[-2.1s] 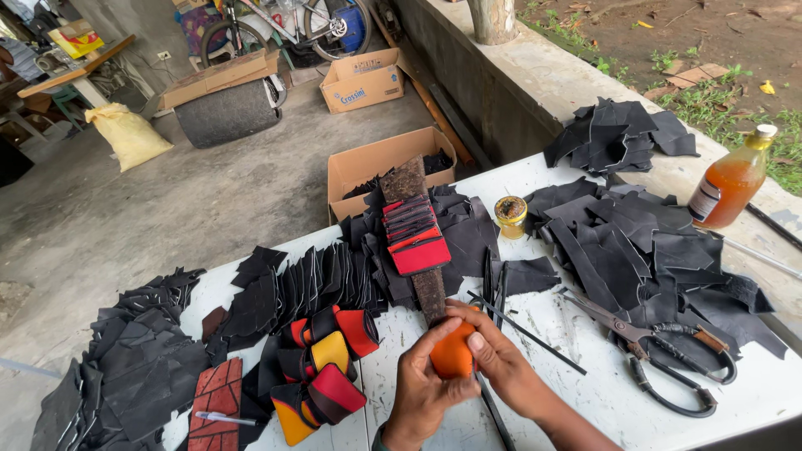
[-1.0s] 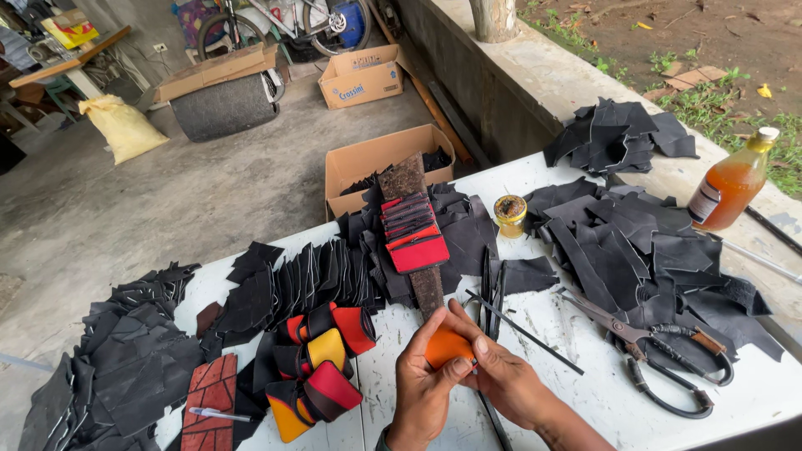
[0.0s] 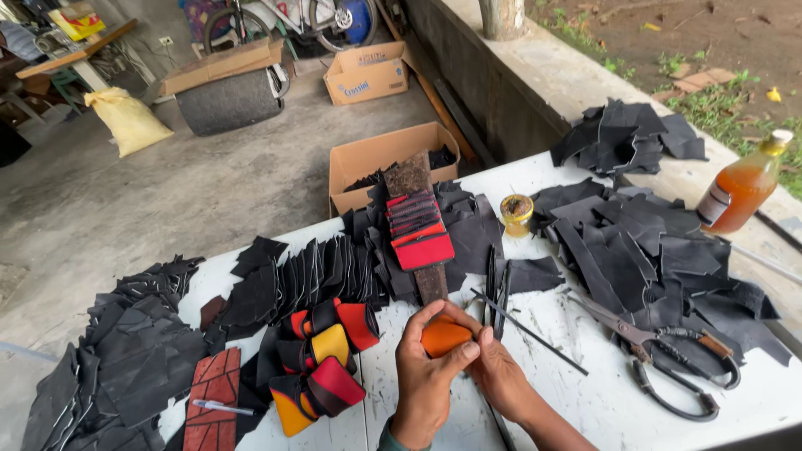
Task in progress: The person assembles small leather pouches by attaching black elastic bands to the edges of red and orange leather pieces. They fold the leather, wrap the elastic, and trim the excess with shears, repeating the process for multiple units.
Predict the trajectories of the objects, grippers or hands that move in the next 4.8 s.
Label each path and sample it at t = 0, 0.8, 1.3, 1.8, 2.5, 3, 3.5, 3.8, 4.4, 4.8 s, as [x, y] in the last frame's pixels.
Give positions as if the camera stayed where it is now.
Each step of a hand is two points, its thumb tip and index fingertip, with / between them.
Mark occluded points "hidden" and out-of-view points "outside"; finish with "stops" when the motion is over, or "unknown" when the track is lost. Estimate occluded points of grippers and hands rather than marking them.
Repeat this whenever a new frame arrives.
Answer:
orange and red leather pouch: [445, 338] [453, 337] [443, 338] [444, 351] [434, 377] [442, 357] [445, 335] [446, 325] [455, 315] [460, 320]
large metal shears: [637, 338] [637, 338] [637, 338] [637, 338] [637, 338] [637, 338] [643, 333] [641, 334] [524, 406] [503, 405]
left hand: [472, 345]/[444, 306] [458, 366]/[438, 326] [454, 357]/[438, 331] [439, 395]/[432, 325] [439, 380]/[431, 332] [451, 386]/[434, 331] [425, 347]/[429, 323] [431, 334]/[424, 311] [438, 324]/[432, 304] [441, 329]/[439, 311]
right hand: [489, 331]/[448, 312] [491, 319]/[450, 308] [478, 328]/[443, 312] [453, 405]/[447, 315] [454, 440]/[437, 341] [453, 374]/[451, 364] [653, 371]/[645, 333] [689, 383]/[679, 337] [537, 430]/[531, 425] [523, 428]/[513, 413]

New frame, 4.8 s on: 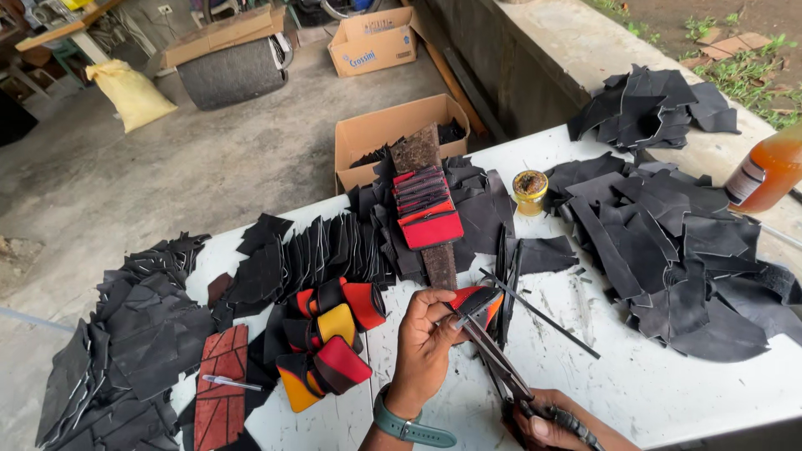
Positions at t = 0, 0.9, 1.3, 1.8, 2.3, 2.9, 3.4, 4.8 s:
orange and red leather pouch: [475, 308] [474, 316] [454, 317] [473, 325] [462, 335] [421, 348] [378, 302] [382, 298]
crimson leather pouch: [434, 231] [434, 231] [434, 231] [434, 231] [434, 231] [434, 231] [434, 231] [417, 288]
large metal shears: [519, 391] [515, 394] [613, 313] [648, 303] stops
left hand: [455, 317]/[453, 298] [455, 324]/[451, 304] [448, 326]/[434, 306] [461, 340]/[452, 317] [472, 377]/[453, 327] [407, 365]/[394, 330] [354, 331]/[326, 286] [468, 336]/[448, 297]
right hand: [539, 415]/[529, 398] [533, 410]/[532, 404] [605, 356]/[624, 341] [594, 331]/[598, 294] [495, 373]/[482, 299] [435, 354]/[431, 322] [385, 307]/[382, 281] [433, 289]/[428, 275]

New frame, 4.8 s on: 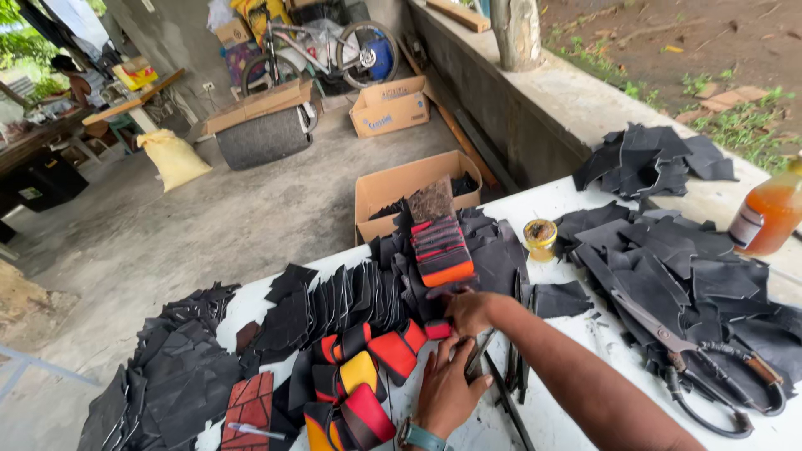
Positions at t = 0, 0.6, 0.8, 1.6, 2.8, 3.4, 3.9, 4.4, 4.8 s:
crimson leather pouch: [437, 331] [455, 337] [459, 373] [467, 433] [486, 344] [476, 370] [475, 381] stops
left hand: [490, 379]/[468, 339] [440, 346]/[430, 319] [439, 355]/[435, 326] [457, 409]/[457, 376] [481, 372]/[442, 318] [461, 391]/[445, 339] [452, 427]/[461, 364] [462, 395]/[460, 340] [464, 402]/[460, 343]
right hand: [453, 331]/[447, 317] [460, 345]/[454, 315] [478, 368]/[463, 349] [471, 386]/[480, 375] [506, 346]/[486, 343] [505, 387]/[491, 363] [501, 397]/[497, 379] [490, 386]/[485, 364] [493, 398]/[491, 367]

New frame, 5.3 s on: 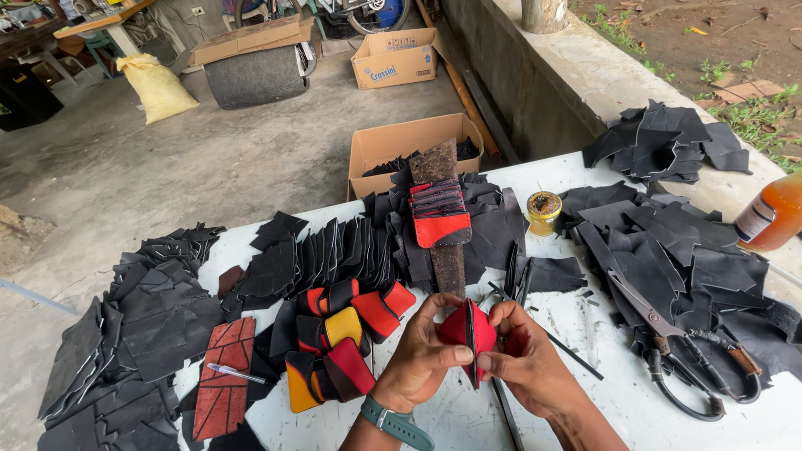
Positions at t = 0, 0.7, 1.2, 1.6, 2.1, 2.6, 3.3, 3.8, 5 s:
crimson leather pouch: [469, 338] [507, 370] [473, 343] [470, 347] [462, 349] [464, 346] [464, 341] [466, 339] [469, 332]
left hand: [461, 349]/[458, 301] [477, 351]/[474, 321] [462, 328]/[461, 301] [462, 342]/[459, 299] [459, 350]/[452, 298] [459, 358]/[453, 308] [457, 349]/[447, 311] [462, 351]/[449, 311] [470, 349]/[453, 311]
right hand: [479, 362]/[488, 324] [520, 327]/[492, 304] [494, 328]/[490, 314] [489, 338]/[485, 323] [479, 344]/[477, 327] [478, 353]/[481, 325] [479, 350]/[488, 317] [476, 352]/[488, 317] [472, 360]/[481, 309]

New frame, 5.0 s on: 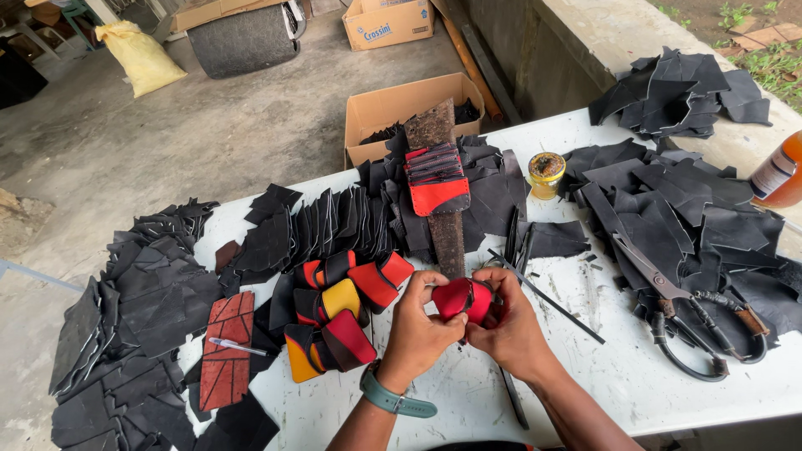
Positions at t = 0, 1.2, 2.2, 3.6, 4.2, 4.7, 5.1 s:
crimson leather pouch: [464, 302] [466, 314] [466, 321] [464, 339] [480, 361] [474, 349] [472, 348]
left hand: [465, 319]/[447, 281] [458, 296]/[458, 273] [460, 300]/[457, 280] [469, 343]/[461, 338] [468, 358]/[454, 359] [475, 348]/[471, 326] [468, 366]/[463, 321]
right hand: [467, 329]/[476, 278] [482, 308]/[464, 298] [483, 307]/[466, 313] [481, 369]/[478, 290] [487, 346]/[470, 316] [485, 350]/[468, 315] [494, 368]/[476, 311]

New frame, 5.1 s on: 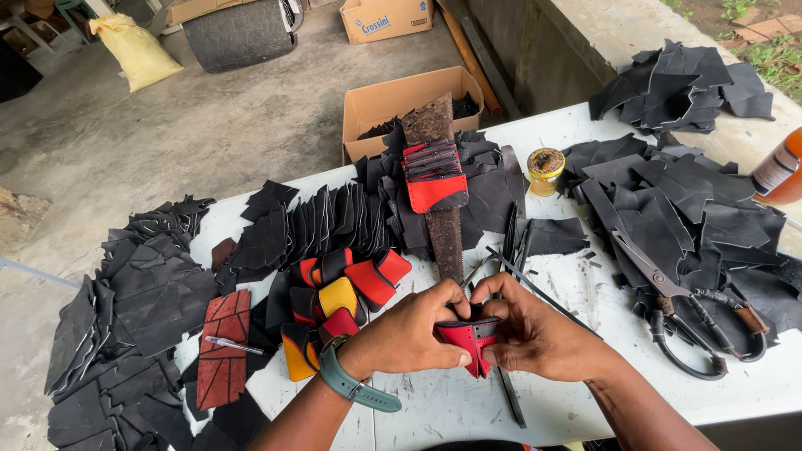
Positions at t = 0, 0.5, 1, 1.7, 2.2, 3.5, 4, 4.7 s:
crimson leather pouch: [470, 343] [472, 340] [475, 339] [463, 308] [465, 310] [464, 318] [465, 325] [467, 328]
left hand: [466, 362]/[461, 316] [465, 354]/[459, 312] [467, 346]/[461, 305] [461, 317]/[455, 290] [469, 321]/[463, 290] [469, 338]/[463, 305] [471, 352]/[466, 311] [470, 358]/[464, 319]
right hand: [492, 364]/[474, 306] [491, 357]/[476, 307] [484, 354]/[471, 306] [484, 315]/[480, 288] [480, 319]/[482, 292] [478, 339]/[477, 306] [480, 352]/[476, 306] [485, 361]/[475, 307]

